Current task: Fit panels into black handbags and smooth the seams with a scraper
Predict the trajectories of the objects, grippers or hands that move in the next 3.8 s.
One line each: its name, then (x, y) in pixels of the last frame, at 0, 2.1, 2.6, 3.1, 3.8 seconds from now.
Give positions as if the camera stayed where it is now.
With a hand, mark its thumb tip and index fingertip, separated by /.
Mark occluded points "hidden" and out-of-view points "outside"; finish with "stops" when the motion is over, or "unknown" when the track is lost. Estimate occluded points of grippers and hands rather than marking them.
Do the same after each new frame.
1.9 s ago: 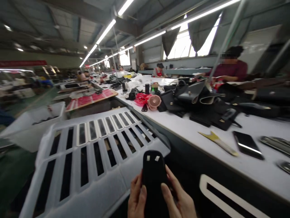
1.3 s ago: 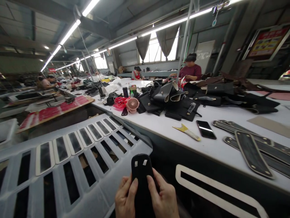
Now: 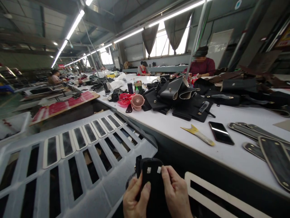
black oblong panel with metal tabs: (153, 189) (149, 200) (161, 190) (147, 208) (145, 197)
left hand: (149, 183)/(146, 174) (129, 161)/(140, 160) (124, 180)/(125, 161) outside/(133, 184) (135, 195)/(140, 181)

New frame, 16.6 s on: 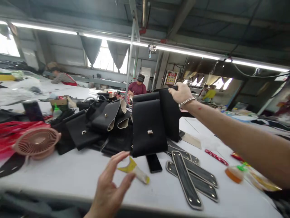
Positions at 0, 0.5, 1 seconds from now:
right hand: (170, 89)/(172, 92) (223, 216)/outside unknown

